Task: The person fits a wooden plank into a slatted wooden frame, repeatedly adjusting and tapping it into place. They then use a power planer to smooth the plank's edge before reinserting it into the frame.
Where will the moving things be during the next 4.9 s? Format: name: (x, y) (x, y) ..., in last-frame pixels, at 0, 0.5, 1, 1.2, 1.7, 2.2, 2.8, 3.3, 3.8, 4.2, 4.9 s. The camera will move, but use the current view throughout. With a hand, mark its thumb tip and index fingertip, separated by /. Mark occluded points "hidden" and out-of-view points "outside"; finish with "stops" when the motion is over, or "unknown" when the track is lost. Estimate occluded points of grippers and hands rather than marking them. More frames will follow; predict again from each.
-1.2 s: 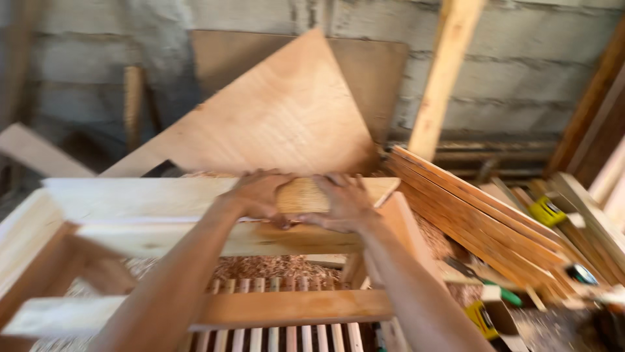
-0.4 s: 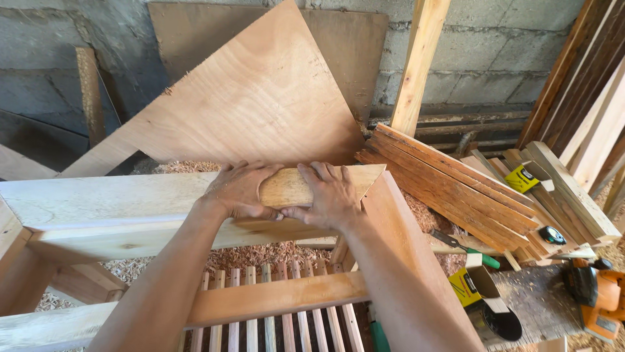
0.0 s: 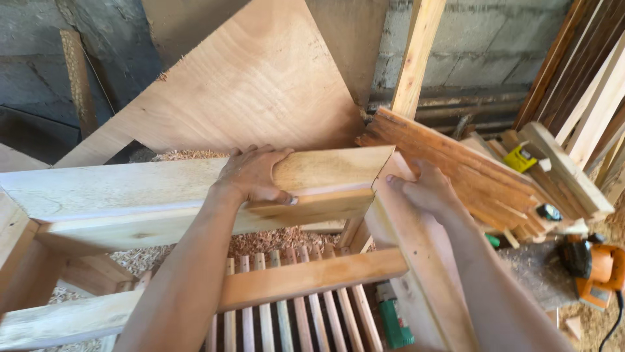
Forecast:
left hand: (288, 209)/(290, 149) (289, 210)/(289, 150) (295, 208)/(292, 149) (301, 208)/(293, 149) (304, 206)/(296, 149) (299, 209)/(294, 151) (305, 210)/(295, 151) (302, 210)/(293, 152) (307, 207)/(295, 151) (305, 207)/(296, 148) (297, 211)/(288, 148)
right hand: (383, 172)/(399, 149) (380, 188)/(408, 166) (383, 185)/(410, 165) (382, 177)/(411, 168) (378, 173)/(413, 167) (374, 175)/(410, 169) (385, 169)/(408, 170) (384, 172)/(410, 170) (394, 165)/(412, 166) (386, 170)/(414, 166) (377, 172)/(405, 165)

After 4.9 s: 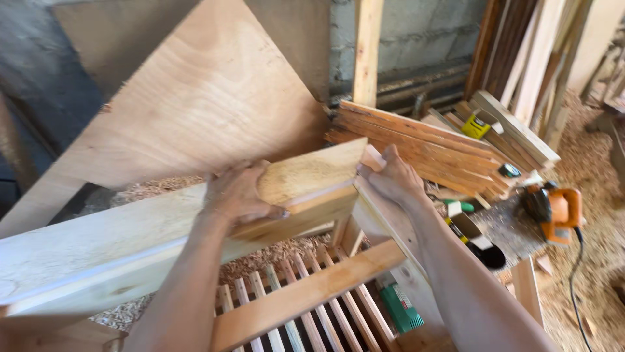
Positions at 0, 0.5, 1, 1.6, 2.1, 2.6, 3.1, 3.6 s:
long pale mitered wooden plank: (186, 215) (181, 214) (180, 215) (175, 215) (173, 215) (193, 209) (214, 194) (216, 196)
left hand: (288, 223)/(266, 160) (285, 225)/(262, 163) (286, 224)/(264, 165) (284, 225)/(262, 163) (282, 225)/(261, 165) (283, 221)/(262, 169) (272, 216)/(260, 169) (247, 194)/(211, 181)
right hand: (360, 168)/(384, 155) (358, 166)/(383, 156) (358, 168)/(383, 155) (356, 167)/(382, 153) (377, 161)/(381, 155) (350, 149)/(361, 139) (271, 164)/(272, 148) (267, 172)/(269, 162)

